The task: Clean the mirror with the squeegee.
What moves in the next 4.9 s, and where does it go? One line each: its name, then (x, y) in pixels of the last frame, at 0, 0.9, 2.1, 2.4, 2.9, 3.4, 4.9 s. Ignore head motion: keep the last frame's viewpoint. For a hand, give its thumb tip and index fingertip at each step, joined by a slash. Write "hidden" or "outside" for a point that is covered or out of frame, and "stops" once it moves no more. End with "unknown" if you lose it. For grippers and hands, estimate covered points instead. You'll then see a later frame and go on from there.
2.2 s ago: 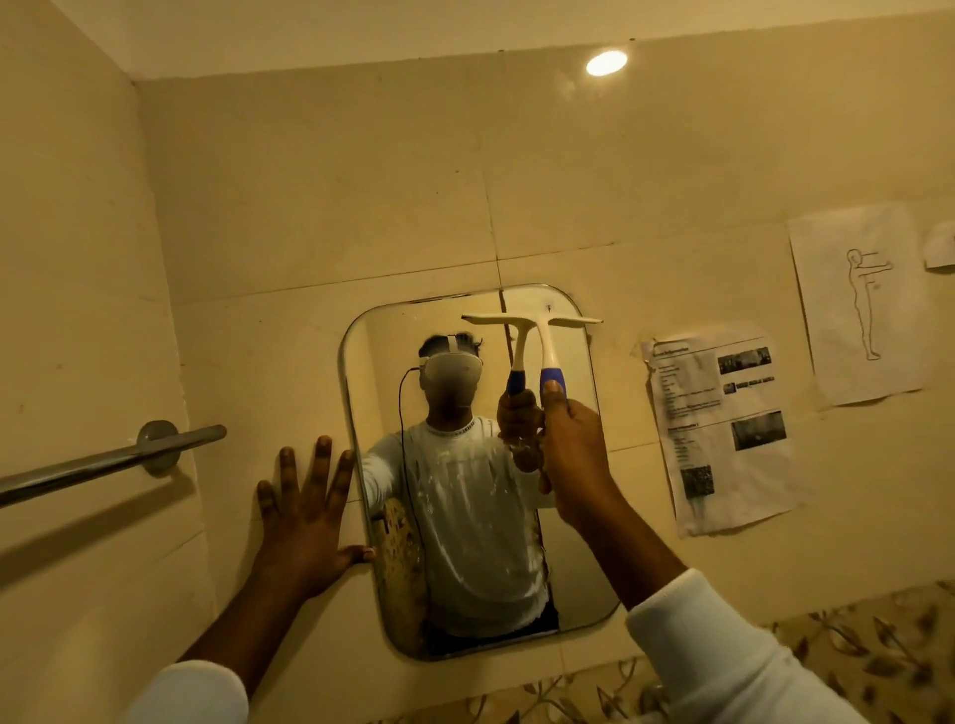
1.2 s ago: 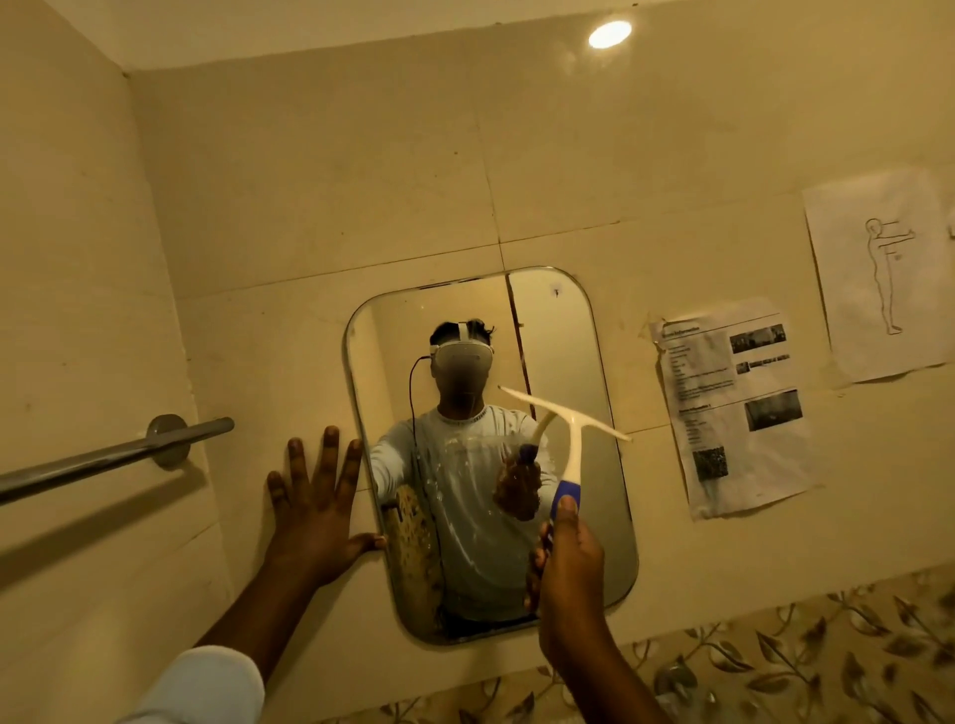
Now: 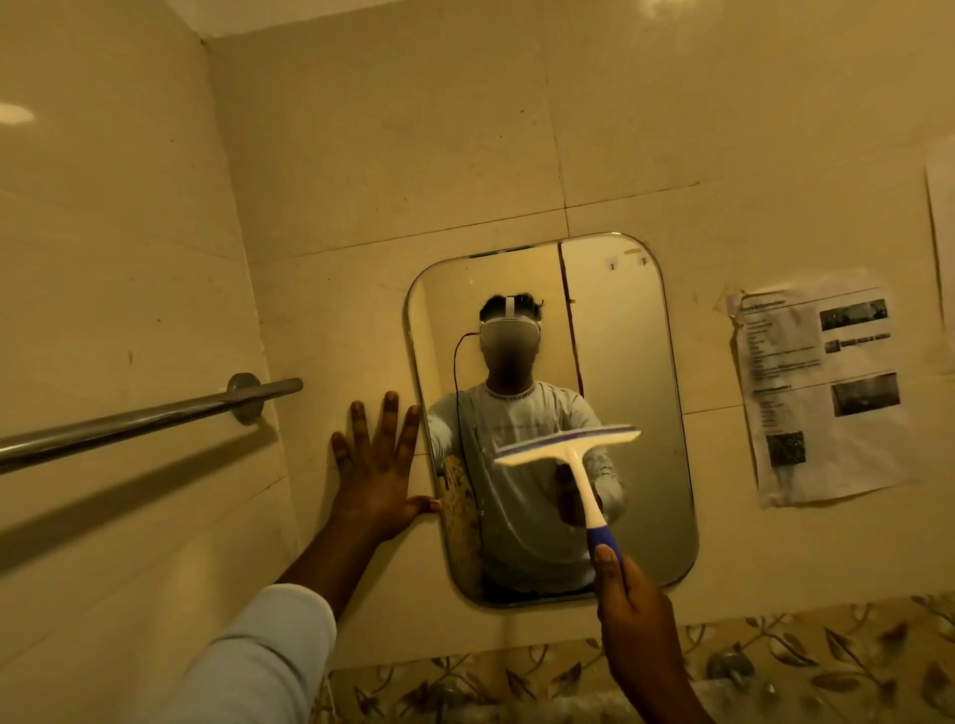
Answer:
white squeegee with blue handle: (585, 490) (570, 474) (497, 441) (512, 461) (541, 477) (518, 465) (532, 521)
right hand: (599, 550)/(583, 572) (600, 536)/(596, 558) (528, 488)/(533, 511) (546, 511)/(552, 527) (584, 530)/(587, 549) (556, 515)/(562, 529) (580, 563)/(593, 584)

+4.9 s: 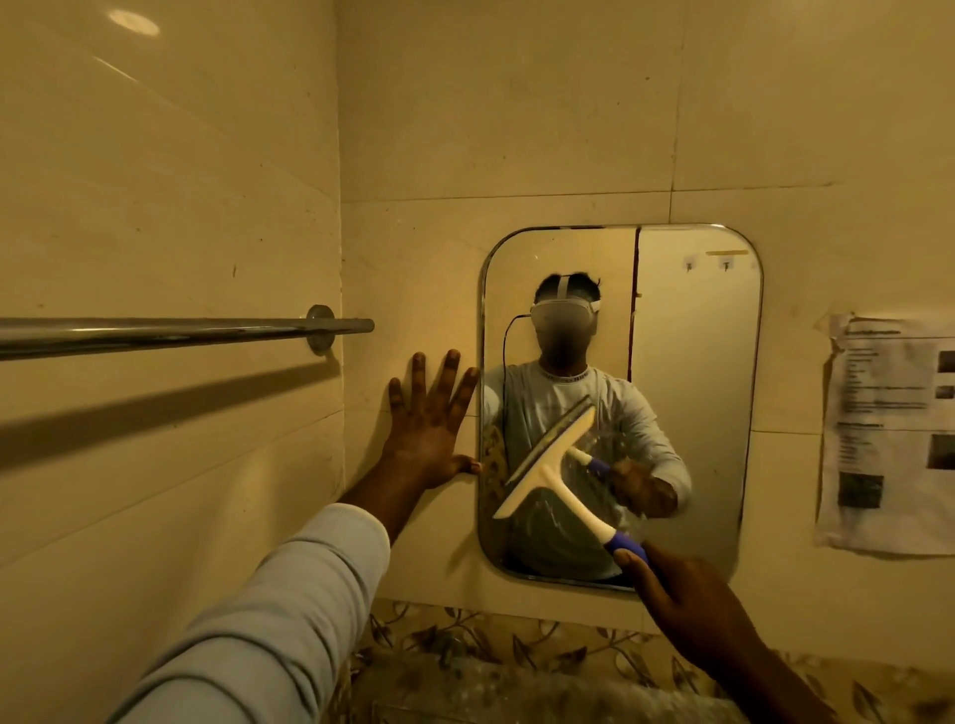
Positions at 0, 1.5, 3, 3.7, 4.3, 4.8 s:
white squeegee with blue handle: (573, 503) (554, 557) (619, 502) (621, 524) (611, 462) (633, 544)
right hand: (617, 554)/(624, 578) (599, 601)/(603, 605) (672, 586)/(665, 566) (646, 627)/(652, 610) (642, 556)/(645, 530) (660, 633)/(651, 620)

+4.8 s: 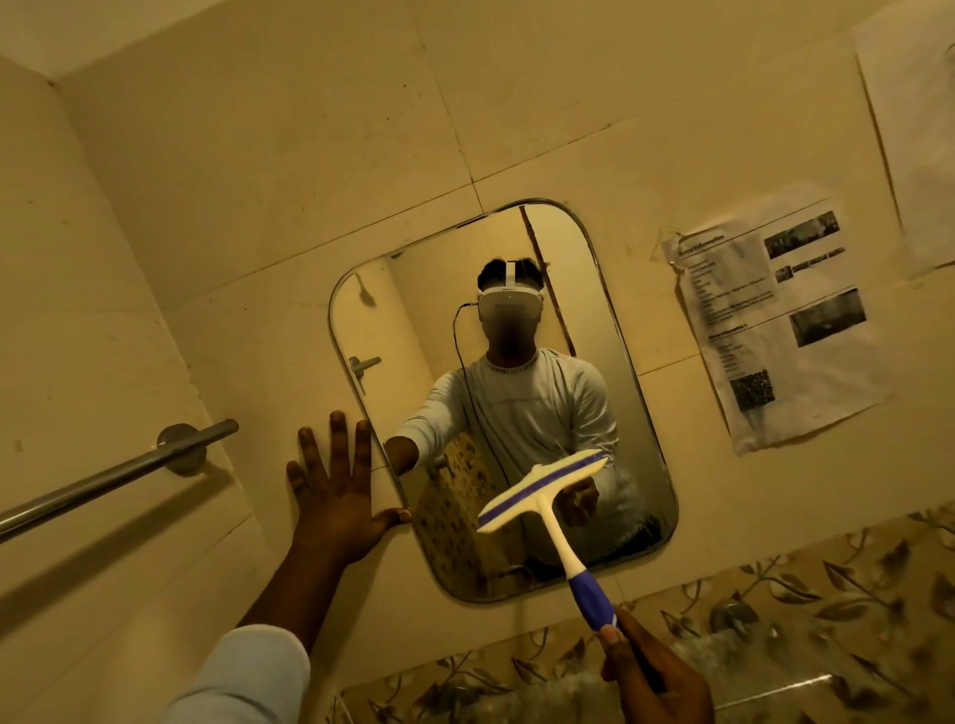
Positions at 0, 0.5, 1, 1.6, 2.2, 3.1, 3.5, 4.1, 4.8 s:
white squeegee with blue handle: (558, 537) (565, 461) (601, 543) (515, 389) (584, 527) (635, 550) (641, 488) (644, 574) (606, 544)
right hand: (601, 620)/(599, 605) (608, 557)/(606, 527) (631, 638)/(627, 616) (550, 469)/(550, 447) (620, 629)/(617, 611) (645, 655)/(610, 664) (658, 578)/(627, 599) (654, 665)/(628, 683) (638, 634)/(629, 663)

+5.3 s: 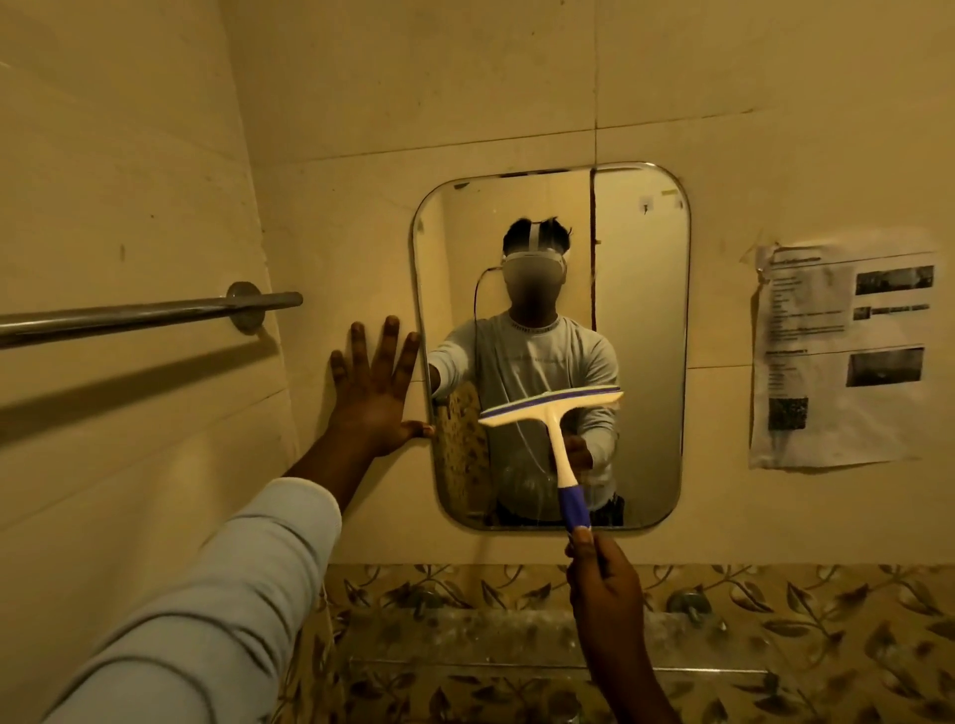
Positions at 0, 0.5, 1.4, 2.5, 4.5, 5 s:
white squeegee with blue handle: (560, 451) (559, 555) (549, 558) (631, 526) hidden hidden
right hand: (583, 534)/(563, 553) (577, 633)/(567, 667) (594, 636)/(591, 641) (672, 609)/(663, 619) unknown

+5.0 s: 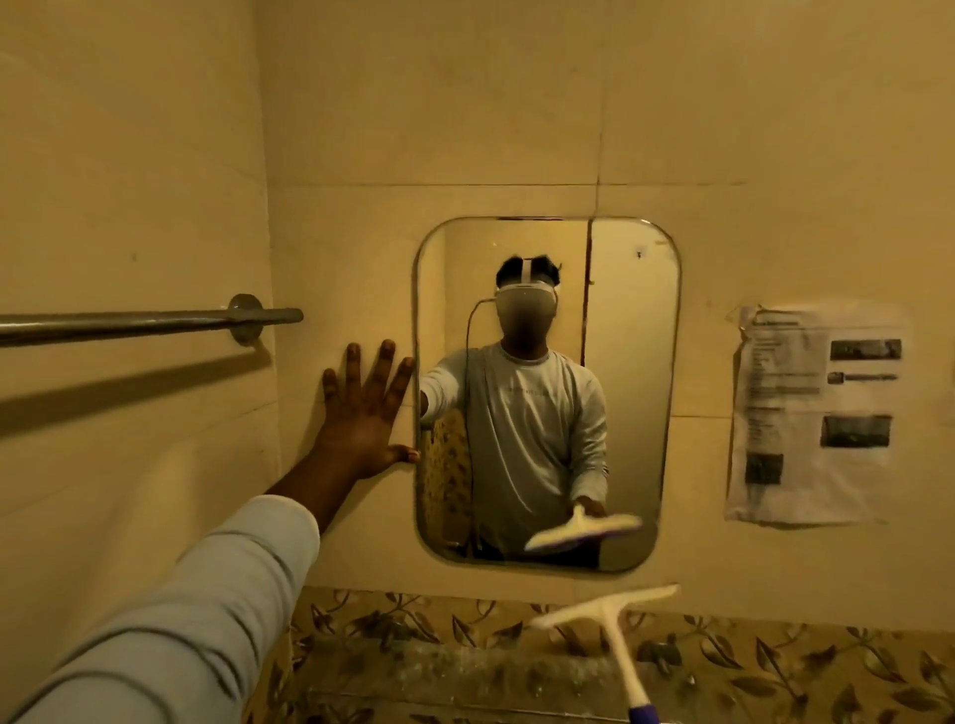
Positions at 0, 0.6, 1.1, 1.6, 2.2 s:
white squeegee with blue handle: hidden (519, 276) (507, 257) (515, 275) (488, 317)

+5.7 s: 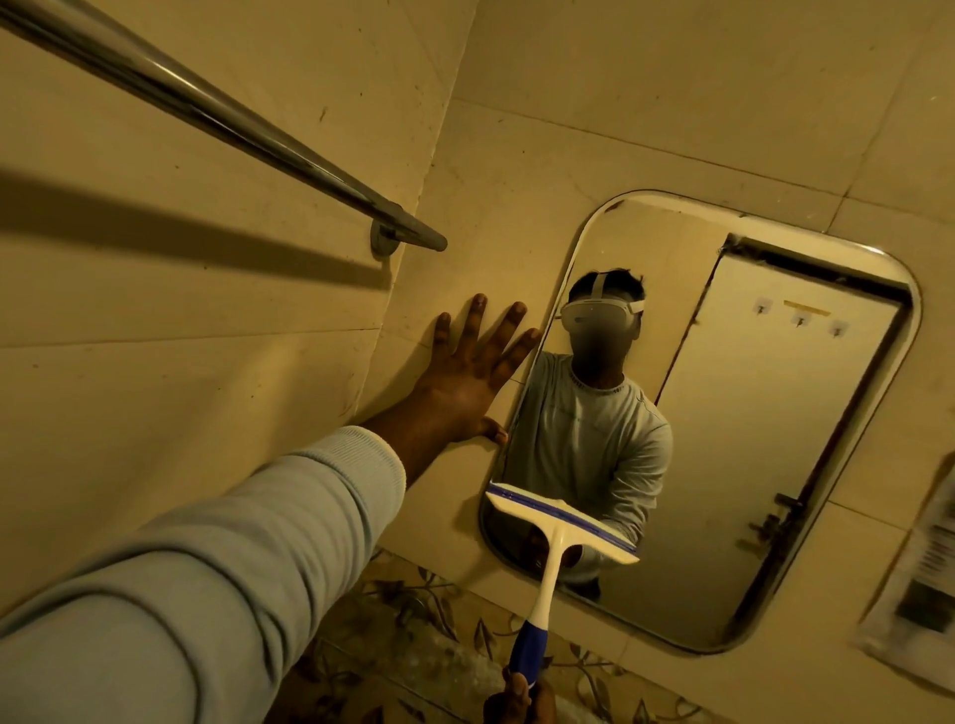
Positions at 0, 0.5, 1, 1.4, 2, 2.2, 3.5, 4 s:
white squeegee with blue handle: hidden hidden hidden (681, 225) (778, 258) (825, 272) (833, 481) (798, 559)

